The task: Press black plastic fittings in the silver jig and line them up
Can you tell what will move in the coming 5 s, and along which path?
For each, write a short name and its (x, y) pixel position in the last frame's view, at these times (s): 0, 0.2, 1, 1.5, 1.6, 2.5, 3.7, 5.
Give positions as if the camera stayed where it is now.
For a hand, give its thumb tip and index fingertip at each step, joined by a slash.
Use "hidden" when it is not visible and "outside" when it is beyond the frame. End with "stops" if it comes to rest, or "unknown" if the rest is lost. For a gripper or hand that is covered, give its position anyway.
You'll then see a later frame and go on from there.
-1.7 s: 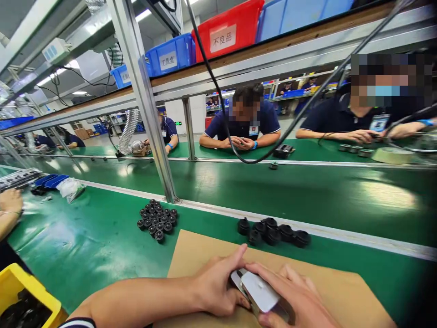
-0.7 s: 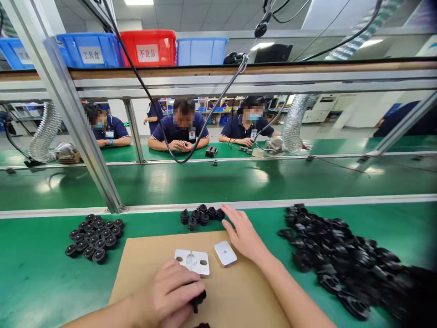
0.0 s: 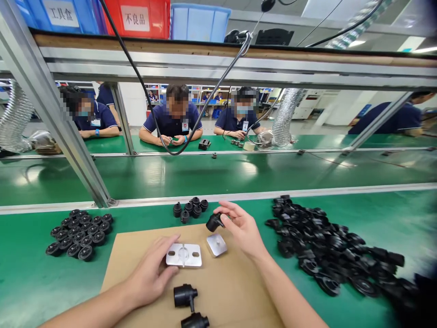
silver square press plate: (216, 244) (216, 244) hidden hidden hidden hidden (215, 237) (188, 254)
black plastic fitting: (214, 221) (204, 228) (190, 253) (187, 254) (188, 253) (187, 246) (187, 255) hidden
left hand: (173, 266)/(180, 237) (176, 271)/(182, 239) (181, 273)/(184, 242) (179, 266)/(181, 239) (179, 266)/(182, 240) (179, 259)/(180, 236) (176, 266)/(184, 243) (176, 268)/(178, 230)
right hand: (222, 215)/(219, 205) (210, 221)/(211, 210) (187, 237)/(185, 239) (186, 238)/(184, 244) (185, 239)/(183, 244) (191, 252)/(183, 242) (222, 249)/(213, 217) (198, 263)/(180, 243)

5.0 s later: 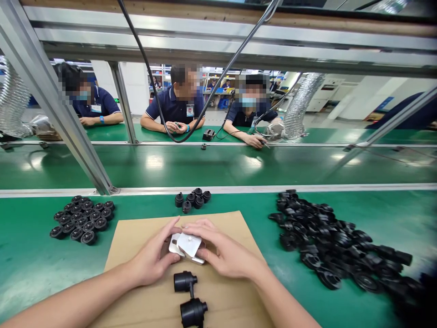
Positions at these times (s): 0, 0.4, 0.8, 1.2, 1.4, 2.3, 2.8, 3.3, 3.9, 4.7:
silver slotted jig base: (186, 250) (186, 248) (187, 250) (187, 249) (188, 250) (188, 248) (186, 246) (182, 242) (182, 241) (182, 244)
silver square press plate: (189, 243) (190, 244) (191, 247) (192, 242) (193, 245) (192, 243) (188, 239) stops
right hand: (199, 252)/(182, 232) (192, 267)/(181, 230) (190, 268)/(179, 234) (189, 269)/(182, 233) (190, 268)/(180, 231) (190, 266)/(184, 225) (187, 253)/(190, 215) (183, 251)/(186, 221) (186, 248)/(187, 226) (189, 253)/(184, 233)

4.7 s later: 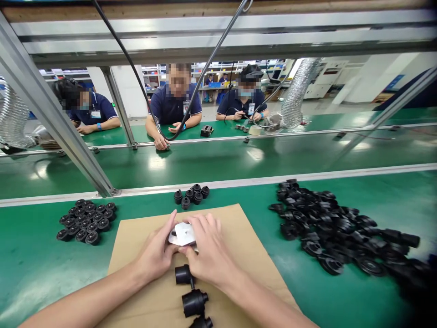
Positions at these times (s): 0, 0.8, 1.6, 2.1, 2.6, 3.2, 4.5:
silver slotted jig base: (182, 240) (186, 254) (186, 236) (189, 238) (188, 237) (187, 238) (186, 241)
silver square press plate: (185, 233) (185, 241) (189, 230) (221, 221) stops
black plastic fitting: hidden hidden hidden (194, 236) (191, 265) (168, 266) (168, 266)
black plastic fitting: (205, 191) (205, 191) (205, 191) (205, 191) (205, 191) (211, 194) (188, 231)
left hand: (176, 243)/(176, 210) (179, 245)/(176, 206) (179, 244)/(175, 209) (184, 242)/(189, 222) (175, 262)/(190, 252) (172, 237)/(179, 221) (177, 247)/(178, 215)
right hand: (189, 247)/(183, 228) (194, 252)/(177, 244) (196, 242)/(185, 215) (216, 206)/(212, 193) (210, 197)/(204, 186) (217, 192)/(216, 192) (191, 228)/(185, 216)

